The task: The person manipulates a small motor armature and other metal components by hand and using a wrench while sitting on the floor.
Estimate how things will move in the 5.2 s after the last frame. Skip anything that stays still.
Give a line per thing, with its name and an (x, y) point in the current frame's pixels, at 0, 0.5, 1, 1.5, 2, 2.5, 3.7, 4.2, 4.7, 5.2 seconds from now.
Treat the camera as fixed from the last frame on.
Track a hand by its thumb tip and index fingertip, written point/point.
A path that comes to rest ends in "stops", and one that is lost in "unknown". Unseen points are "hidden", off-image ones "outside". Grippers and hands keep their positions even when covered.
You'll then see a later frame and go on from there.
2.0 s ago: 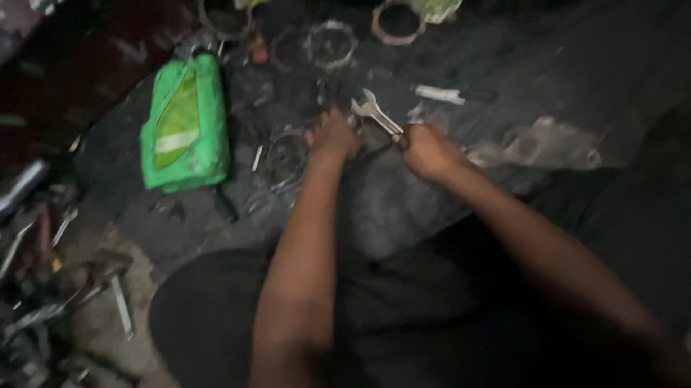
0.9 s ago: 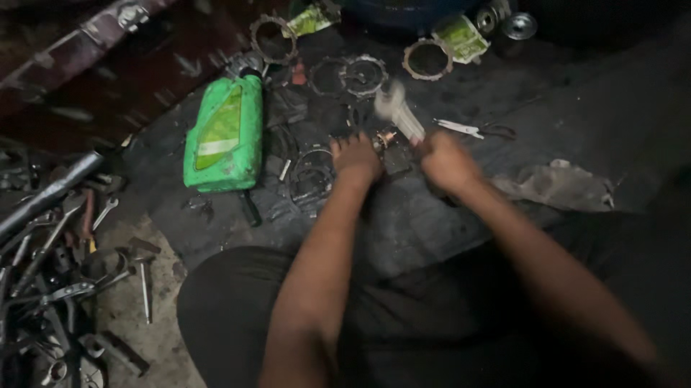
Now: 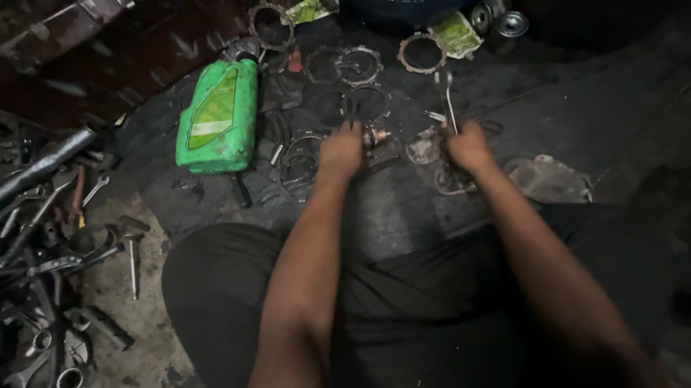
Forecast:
large silver open-end wrench: (451, 119) (425, 146) stops
scissors with dark handles: (438, 117) (456, 120) (441, 132) (442, 132) (443, 133) (443, 112) (402, 162) (399, 165) (394, 158) (426, 121)
left hand: (358, 142)/(356, 126) (365, 160)/(353, 126) (374, 142)/(358, 120) (376, 143)/(360, 119) (376, 163)/(359, 120) (384, 159)/(357, 121) (381, 147)/(365, 120) (386, 150)/(367, 124) (380, 156)/(369, 121) (390, 154)/(375, 133)
right hand: (444, 124)/(445, 130) (459, 127)/(467, 108) (452, 136)/(455, 122) (446, 142)/(451, 127) (453, 142)/(455, 128) (442, 115)/(446, 103) (393, 148)/(396, 142) (390, 151)/(389, 146) (387, 151)/(388, 141) (426, 115)/(422, 104)

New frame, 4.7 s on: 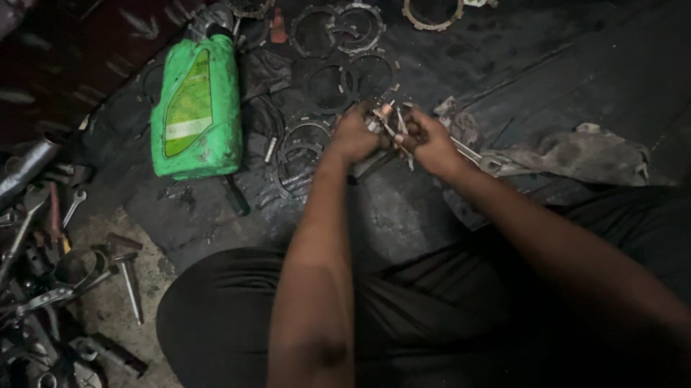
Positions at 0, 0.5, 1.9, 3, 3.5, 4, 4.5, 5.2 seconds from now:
small motor armature with copper end: (375, 122) (379, 125) (383, 120) (383, 118) (390, 125) (394, 114) (399, 117) (414, 122)
scissors with dark handles: (405, 145) (443, 101) (411, 125) (427, 141) (435, 149) (425, 138) (431, 101) (433, 112)
left hand: (387, 145)/(370, 101) (400, 142)/(378, 116) (402, 139)/(376, 114) (403, 130)/(368, 99) (414, 137)/(392, 104) (414, 127)/(386, 92) (370, 73)/(393, 100) (393, 97)/(405, 95)
right hand: (396, 138)/(395, 125) (443, 93)/(438, 80) (403, 130)/(402, 131) (409, 127)/(408, 129) (412, 131)/(412, 135) (410, 118)/(413, 121) (414, 110)/(423, 107) (438, 81)/(434, 107)

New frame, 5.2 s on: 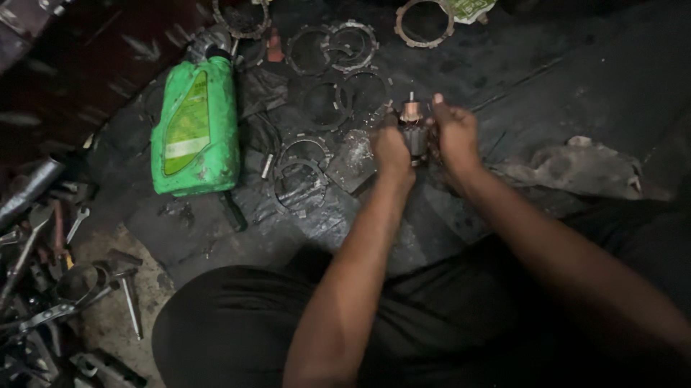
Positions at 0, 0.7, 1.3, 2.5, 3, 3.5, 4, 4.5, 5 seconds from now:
small motor armature with copper end: (413, 137) (405, 115) (409, 117) (410, 122) (407, 120) (413, 120) (433, 113) (409, 116) (414, 123)
scissors with dark handles: (432, 127) (437, 100) (430, 109) (444, 102) (439, 99) (439, 93) (442, 103) (439, 106) (458, 87)
left hand: (393, 112)/(404, 110) (378, 85)/(393, 94) (385, 82)/(404, 92) (376, 88)/(408, 96) (381, 84)/(402, 88) (394, 83)/(408, 88) (421, 86)/(431, 94) (374, 81)/(405, 87) (386, 80)/(414, 91)
right hand: (437, 97)/(433, 122) (434, 87)/(437, 99) (431, 94)/(440, 96) (442, 84)/(442, 90) (427, 96)/(440, 92) (430, 96)/(444, 92) (439, 93)/(443, 94) (440, 78)/(442, 85) (447, 94)/(445, 83)

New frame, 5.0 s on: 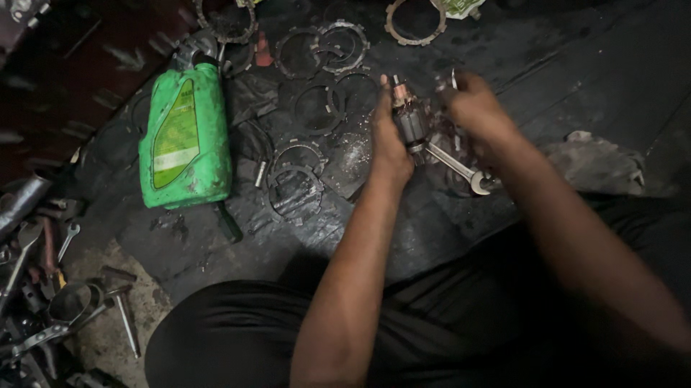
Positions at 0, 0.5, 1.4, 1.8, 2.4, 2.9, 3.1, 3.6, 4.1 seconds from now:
small motor armature with copper end: (410, 124) (403, 120) (383, 115) (385, 114) (384, 117) (388, 120) (388, 117) (379, 114) (385, 111)
scissors with dark handles: (453, 86) (437, 90) (445, 93) (437, 124) (428, 122) (419, 135) (410, 127) (451, 90) (410, 109)
left hand: (380, 82)/(409, 92) (375, 79)/(407, 90) (347, 76)/(381, 89) (349, 84)/(373, 78) (353, 74)/(376, 79) (356, 84)/(378, 86) (352, 85)/(377, 87) (335, 96)/(363, 90) (347, 79)/(374, 84)
right hand: (443, 93)/(439, 83) (431, 95)/(428, 98) (442, 95)/(450, 92) (420, 109)/(431, 120) (416, 115)/(418, 127) (411, 114)/(414, 135) (410, 110)/(414, 131) (464, 79)/(447, 100) (409, 102)/(416, 117)

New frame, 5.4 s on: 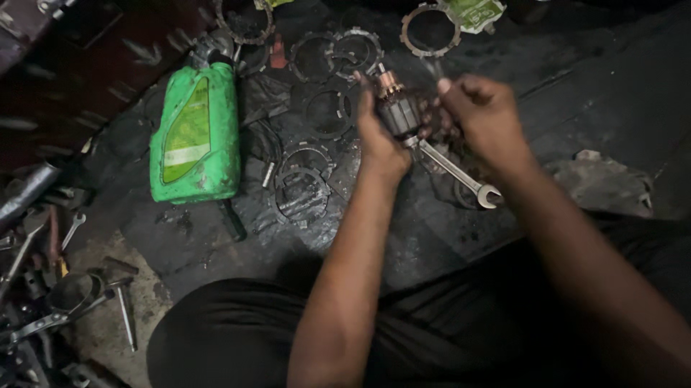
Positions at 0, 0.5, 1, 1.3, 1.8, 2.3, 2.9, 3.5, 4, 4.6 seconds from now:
small motor armature with copper end: (399, 113) (400, 115) (401, 116) (401, 114) (397, 117) (399, 124) (406, 120) (407, 125) stops
scissors with dark handles: (441, 84) (442, 123) (443, 132) (443, 135) (440, 142) (441, 145) (440, 144) (452, 136) (448, 144) (442, 136)
left hand: (359, 85)/(407, 87) (366, 82)/(401, 84) (377, 72)/(405, 78) (387, 67)/(401, 82) (377, 71)/(405, 82) (383, 77)/(408, 89) (388, 76)/(416, 90) (384, 84)/(407, 87) stops
right hand: (443, 85)/(441, 103) (431, 115)/(437, 113) (428, 124)/(440, 121) (425, 125)/(439, 122) (424, 131)/(437, 131) (420, 128)/(431, 134) (421, 125)/(434, 131) (435, 121)/(450, 128) (427, 130)/(439, 136) (426, 128)/(441, 132)

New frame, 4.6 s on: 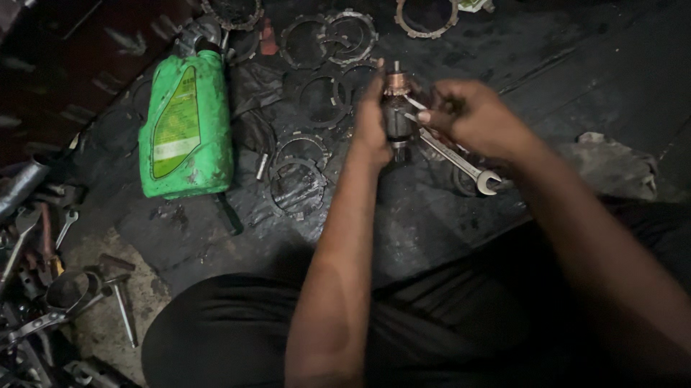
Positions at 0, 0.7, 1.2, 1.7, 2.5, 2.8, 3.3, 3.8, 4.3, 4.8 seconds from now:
small motor armature with copper end: (397, 116) (408, 106) (400, 108) (388, 106) (396, 110) (398, 109) (401, 113) (400, 111) (407, 114) (408, 111)
scissors with dark handles: (437, 124) (436, 102) (437, 90) (411, 94) (415, 96) (416, 95) (419, 99) stops
left hand: (376, 71)/(408, 80) (378, 64)/(411, 68) (361, 71)/(400, 72) (351, 73)/(368, 54) (365, 62)/(397, 75) (366, 70)/(397, 72) (373, 69)/(412, 71) (370, 65)/(411, 71) (383, 74)/(404, 59) (382, 78)/(409, 73)
right hand: (420, 116)/(436, 120) (446, 84)/(438, 96) (447, 61)/(439, 78) (410, 93)/(421, 96) (418, 97)/(438, 100) (421, 97)/(442, 99) (425, 105)/(442, 100) (427, 108)/(435, 101) (432, 113)/(440, 105) (427, 99)/(444, 91)

